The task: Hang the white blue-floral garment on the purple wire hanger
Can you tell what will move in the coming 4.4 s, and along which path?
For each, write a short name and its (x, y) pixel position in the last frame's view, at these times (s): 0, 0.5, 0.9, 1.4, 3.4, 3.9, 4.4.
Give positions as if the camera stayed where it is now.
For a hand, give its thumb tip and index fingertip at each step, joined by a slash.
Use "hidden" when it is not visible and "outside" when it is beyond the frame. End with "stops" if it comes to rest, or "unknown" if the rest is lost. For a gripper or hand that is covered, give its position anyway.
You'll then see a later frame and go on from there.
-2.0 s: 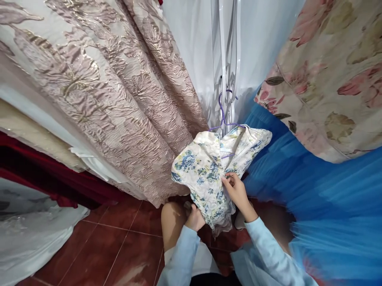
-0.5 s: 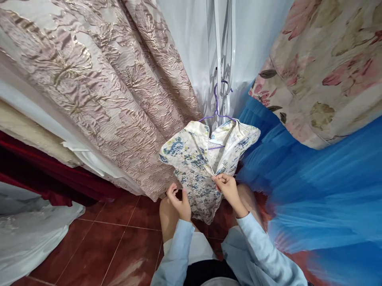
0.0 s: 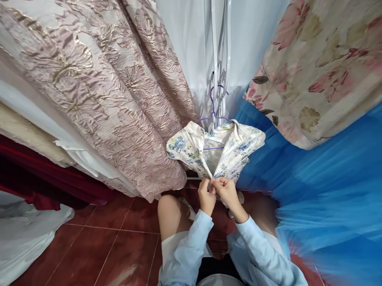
white blue-floral garment: (220, 163) (208, 162) (214, 165) (213, 160) (215, 161) (216, 159) (234, 167)
left hand: (212, 185)/(213, 189) (216, 189)/(217, 193) (206, 161)/(205, 152) (213, 132)/(214, 135) (172, 140)/(169, 142) (180, 153)/(181, 154) (229, 183)/(230, 186)
right hand: (211, 179)/(213, 190) (213, 126)/(212, 134) (217, 131)/(215, 139) (215, 139)/(217, 147) unknown

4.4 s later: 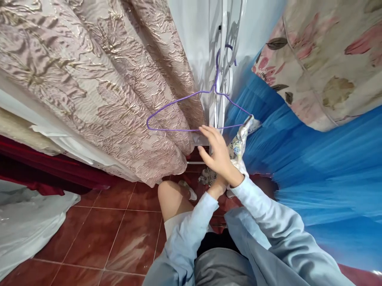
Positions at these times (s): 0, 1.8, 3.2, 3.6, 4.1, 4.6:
white blue-floral garment: (236, 151) (232, 162) (213, 148) (216, 148) stops
left hand: (230, 168)/(231, 171) (224, 197)/(229, 178) (177, 106)/(177, 111) (191, 109)/(190, 114) (167, 110)/(169, 120) (183, 114)/(188, 111)
right hand: (202, 146)/(199, 130) (252, 97)/(250, 106) (249, 106)/(250, 115) (247, 98)/(251, 111) (241, 107)/(246, 107) (243, 108)/(252, 113)

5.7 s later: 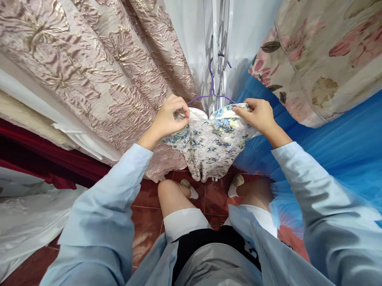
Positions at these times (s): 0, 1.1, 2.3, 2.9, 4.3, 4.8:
white blue-floral garment: (212, 143) (212, 144) (235, 137) (232, 137) (202, 166) (203, 149)
purple wire hanger: (213, 97) (212, 96) (221, 92) (220, 90) (226, 117) (225, 91)
left hand: (188, 117)/(188, 119) (188, 104)/(189, 106) (202, 116)/(201, 120) (199, 113)/(200, 116) unknown
right hand: (235, 109)/(243, 113) (233, 115)/(240, 119) (264, 84)/(272, 84) (256, 83)/(265, 85) (256, 143)/(249, 144) (261, 115)/(257, 115)

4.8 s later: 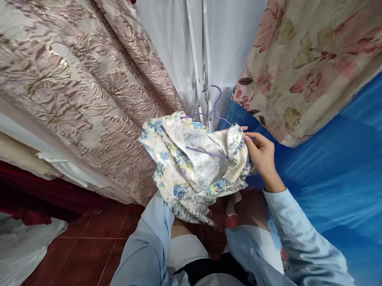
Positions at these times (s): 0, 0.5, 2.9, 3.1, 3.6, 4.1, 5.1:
white blue-floral garment: (194, 171) (208, 171) (225, 159) (224, 160) (212, 160) (217, 153) (216, 159)
purple wire hanger: (211, 118) (212, 126) stops
right hand: (244, 138)/(241, 137) (245, 136)/(245, 136) (210, 174)/(210, 180) (211, 146)/(210, 151) (218, 153)/(216, 156) (218, 159)/(218, 164) (210, 178)/(213, 175)

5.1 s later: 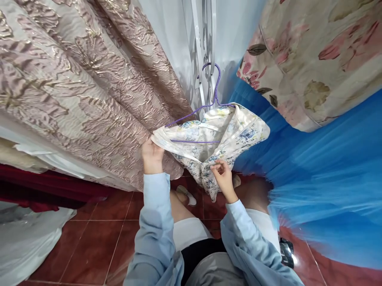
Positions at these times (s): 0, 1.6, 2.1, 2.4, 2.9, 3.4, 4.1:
white blue-floral garment: (218, 147) (238, 143) (232, 149) (234, 163) (217, 181) (210, 224) (193, 184)
right hand: (212, 167)/(215, 163) (236, 165)/(239, 155) (252, 121)/(260, 112) (264, 141)/(262, 142) (206, 199)/(200, 192) (210, 212)/(203, 203) (224, 196)/(233, 199)

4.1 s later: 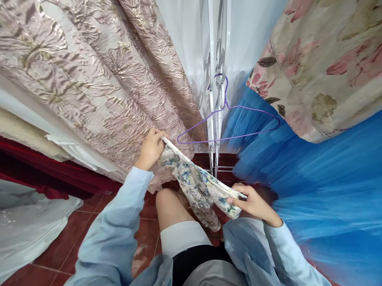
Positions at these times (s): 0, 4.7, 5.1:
white blue-floral garment: (197, 184) (202, 159) (204, 159)
right hand: (226, 199)/(235, 204) (215, 177)/(215, 180) (214, 176)/(214, 175)

